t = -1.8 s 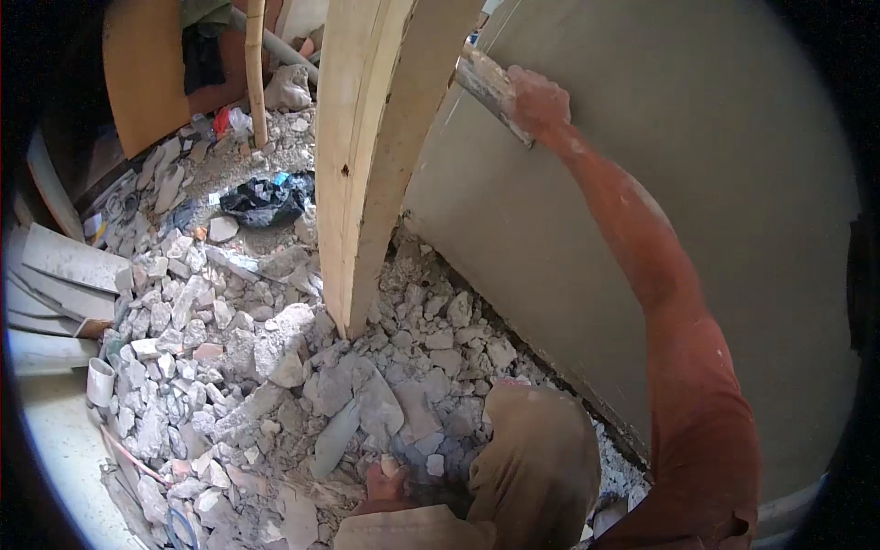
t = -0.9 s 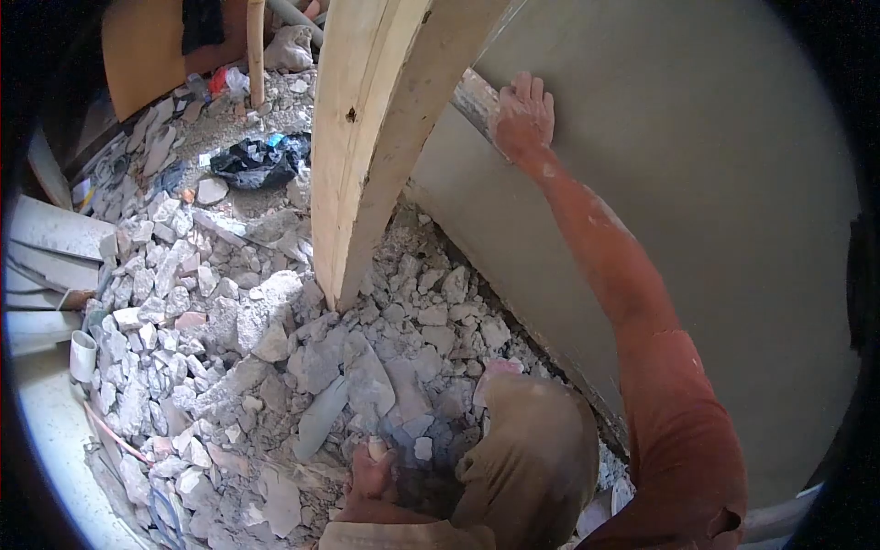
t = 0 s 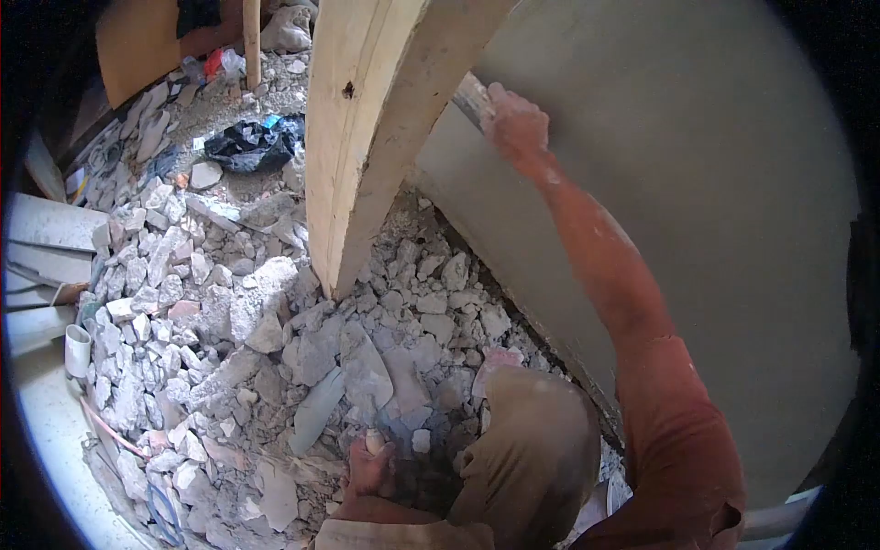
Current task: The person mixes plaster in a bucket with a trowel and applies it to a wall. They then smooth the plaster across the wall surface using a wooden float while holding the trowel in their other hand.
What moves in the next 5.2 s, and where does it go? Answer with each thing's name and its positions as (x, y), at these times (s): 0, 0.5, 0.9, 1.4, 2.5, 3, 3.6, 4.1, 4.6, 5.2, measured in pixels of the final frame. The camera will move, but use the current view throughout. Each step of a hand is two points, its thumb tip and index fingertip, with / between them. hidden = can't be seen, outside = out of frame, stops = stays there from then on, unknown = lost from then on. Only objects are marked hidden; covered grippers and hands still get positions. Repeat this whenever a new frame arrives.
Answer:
rectangular plastering float with wooden handle: (474, 100) (532, 47) (499, 98) (538, 56) (564, 45) (445, 196) (484, 171) (570, 109) (484, 211) (496, 215)
right hand: (488, 109)/(499, 100) (537, 48)/(551, 40) (515, 101)/(525, 89) (543, 62)/(559, 51) (566, 65)/(586, 56) (465, 212)/(470, 205) (499, 193)/(507, 187) (588, 129)/(601, 114) (504, 230)/(510, 229) (513, 235)/(518, 232)

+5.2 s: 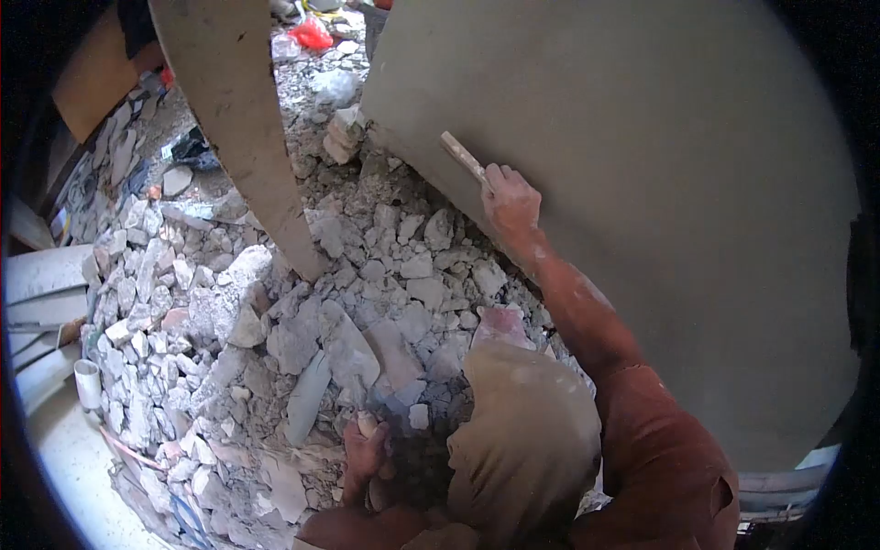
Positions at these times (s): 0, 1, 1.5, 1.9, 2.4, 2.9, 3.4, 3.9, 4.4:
rectangular plastering float with wooden handle: (467, 164) (524, 136) (417, 165) (424, 149) (472, 79) (625, 19) (371, 118) (385, 119) (420, 53)
right hand: (490, 183)/(494, 179) (548, 170)/(559, 166) (443, 179)/(445, 175) (448, 165)/(450, 160) (495, 105)/(504, 94) (621, 50)/(641, 45) (402, 130)/(403, 125) (413, 129)/(413, 125) (447, 67)/(451, 60)

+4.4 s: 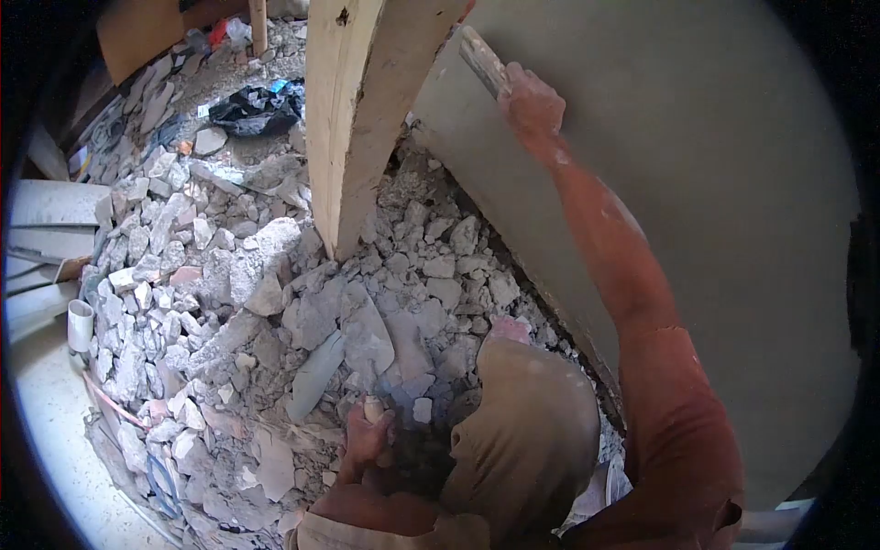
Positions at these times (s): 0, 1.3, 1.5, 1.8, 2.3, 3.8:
rectangular plastering float with wooden handle: (487, 67) (442, 126) (460, 97) (492, 61) (457, 106) (482, 114)
right hand: (509, 86)/(513, 80) (463, 132)/(462, 128) (479, 111)/(482, 105) (512, 80)/(520, 67) (480, 128)/(488, 123) (504, 139)/(513, 132)

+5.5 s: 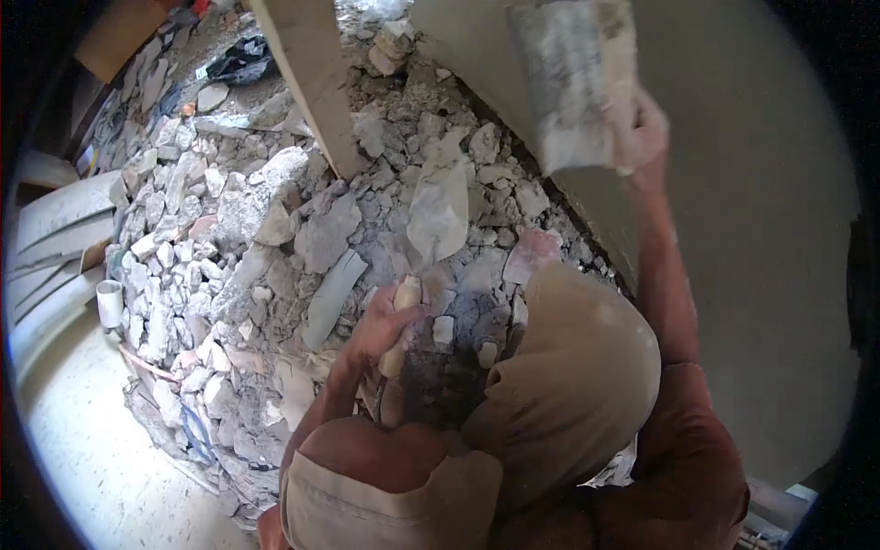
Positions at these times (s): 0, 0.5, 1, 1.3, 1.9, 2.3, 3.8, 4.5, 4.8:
rectangular plastering float with wooden handle: (573, 85) (512, 165) (538, 215) (540, 219) (599, 195) (579, 126) (467, 0) (445, 4) outside
pointed metal trowel with wooden handle: (437, 213) (472, 198) (467, 156) (472, 151) (478, 164) (400, 201) (375, 273) stops
left hand: (425, 310)/(422, 306) (455, 309)/(455, 297) (469, 263)/(457, 253) (467, 270)/(435, 230) (464, 277)/(453, 249) (421, 298)/(407, 284) (407, 344)/(400, 340) stops
right hand: (603, 93)/(605, 82) (530, 167)/(523, 163) (558, 246)/(568, 226) (570, 250)/(582, 233) (604, 238)/(632, 213) (595, 169)/(609, 159) (490, 20)/(496, 7) (474, 11)/(477, 6) outside

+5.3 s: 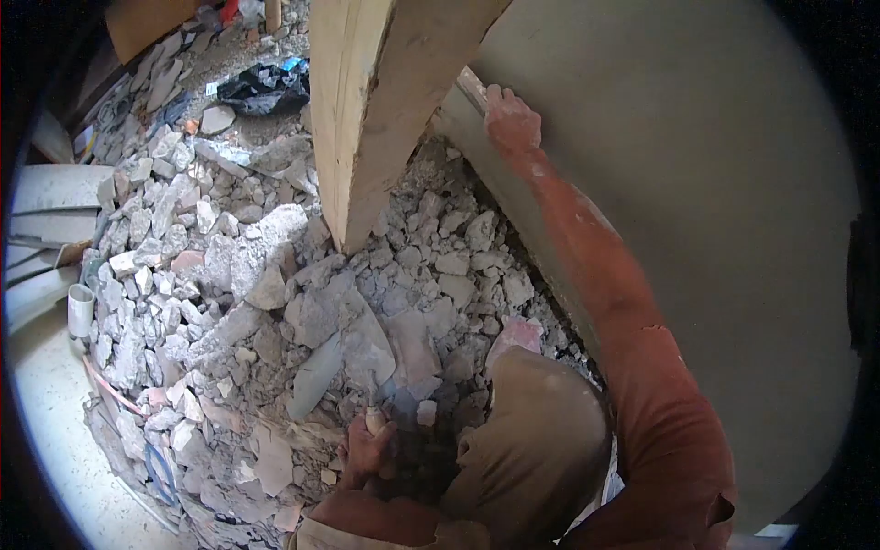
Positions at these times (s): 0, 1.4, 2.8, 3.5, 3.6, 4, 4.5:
rectangular plastering float with wooden handle: (474, 96) (468, 125) (461, 126) (560, 26) (585, 17) (542, 82) (487, 161)
right hand: (492, 107)/(495, 98) (491, 128)/(495, 121) (477, 124)/(481, 122) (588, 43)/(602, 30) (610, 30)/(626, 19) (562, 120)/(578, 110) (507, 182)/(513, 176)

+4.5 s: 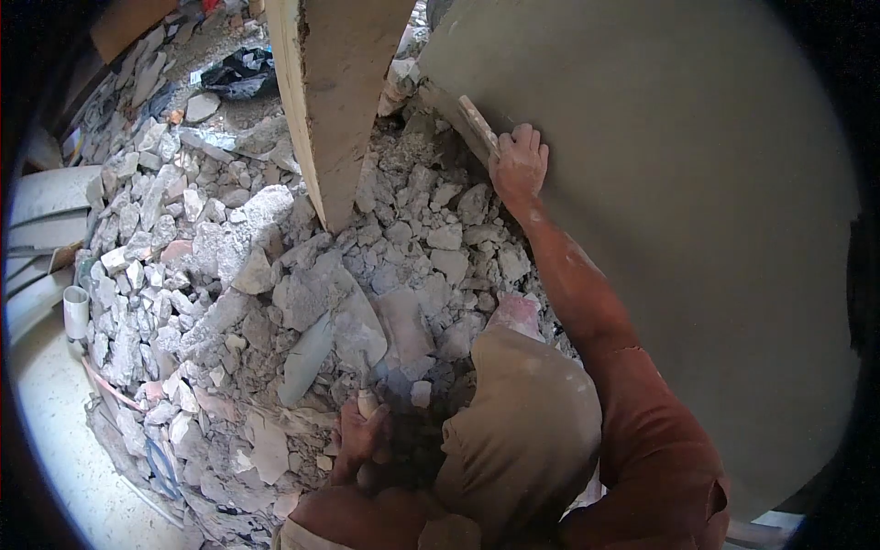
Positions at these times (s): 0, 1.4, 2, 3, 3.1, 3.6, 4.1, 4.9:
rectangular plastering float with wooden handle: (477, 131) (743, 69) (524, 192) (619, 145) (646, 132) (802, 171) (554, 228) (559, 214)
left hand: (387, 407)/(380, 403) (380, 401)/(371, 396) (385, 406)/(376, 401) (383, 405)/(373, 396) (380, 404)/(372, 397) (370, 394)/(361, 386) (381, 405)/(373, 398) (380, 405)/(373, 399)
right hand: (498, 152)/(504, 146) (745, 87)/(767, 85) (543, 216)/(549, 213) (634, 182)/(649, 179) (660, 170)/(677, 168) (815, 172)/(825, 170) (575, 252)/(585, 252) (573, 242)/(582, 240)

